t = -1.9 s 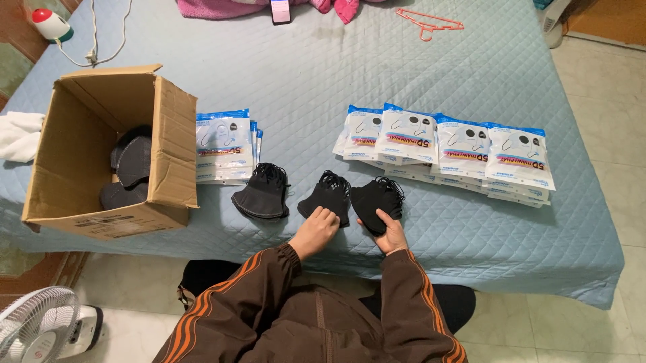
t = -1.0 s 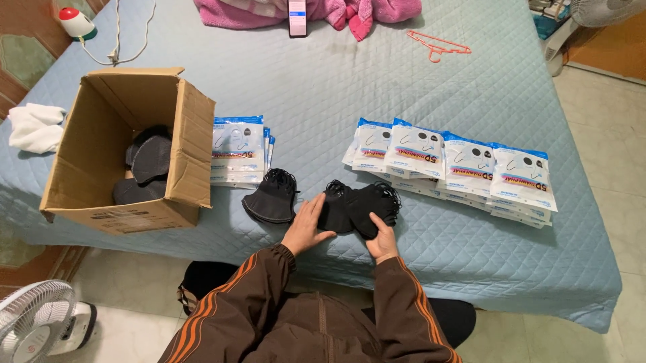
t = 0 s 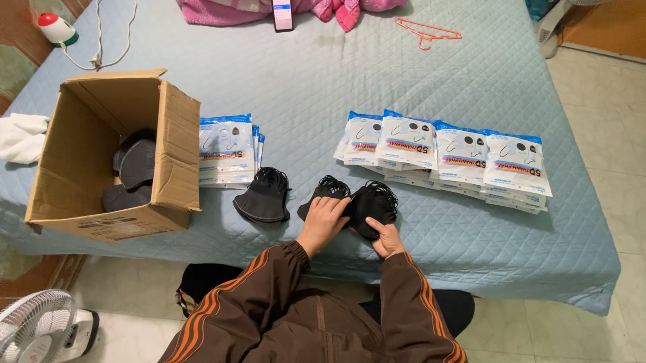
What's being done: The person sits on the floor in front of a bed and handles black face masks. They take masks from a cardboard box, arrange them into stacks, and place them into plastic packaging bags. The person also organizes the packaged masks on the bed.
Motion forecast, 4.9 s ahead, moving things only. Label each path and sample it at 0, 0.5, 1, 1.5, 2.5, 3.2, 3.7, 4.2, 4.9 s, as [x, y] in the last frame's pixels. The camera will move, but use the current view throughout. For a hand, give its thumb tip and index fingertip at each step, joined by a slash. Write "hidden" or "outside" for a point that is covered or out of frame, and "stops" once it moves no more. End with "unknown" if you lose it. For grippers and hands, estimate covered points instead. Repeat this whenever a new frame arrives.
black face mask: hidden [343, 193] [325, 201] [324, 204] hidden hidden hidden hidden hidden
black face mask: hidden hidden hidden hidden hidden hidden [363, 203] [331, 176] [323, 202]
left hand: [347, 217]/[349, 198] [330, 196]/[332, 194] [330, 217]/[332, 211] [337, 229]/[335, 224] [331, 229]/[316, 189] [350, 219]/[345, 190] [357, 220]/[352, 189] [319, 181]/[321, 178] [336, 224]/[329, 223]

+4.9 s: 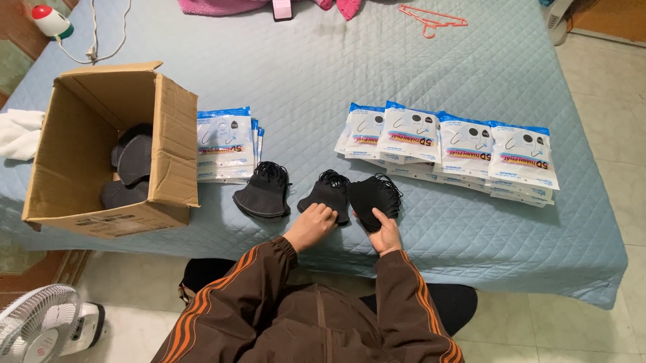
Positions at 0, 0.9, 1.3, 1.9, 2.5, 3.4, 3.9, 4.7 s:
stack of black face masks: [373, 200] [358, 195] [374, 199] stops
black face mask: hidden hidden hidden [364, 195] [351, 191] [323, 195] hidden hidden
left hand: [337, 219]/[330, 217] [332, 225]/[315, 184] [333, 223]/[313, 182] [352, 207]/[343, 179] [337, 198]/[337, 193] [332, 215]/[332, 207] [339, 200]/[331, 185] [341, 203]/[338, 191]
right hand: [371, 207]/[367, 199] [352, 203]/[351, 193] [373, 207]/[372, 195] [371, 218]/[376, 206] [368, 207]/[366, 197] [375, 203]/[370, 197] [368, 208]/[372, 193] [364, 210]/[371, 196]

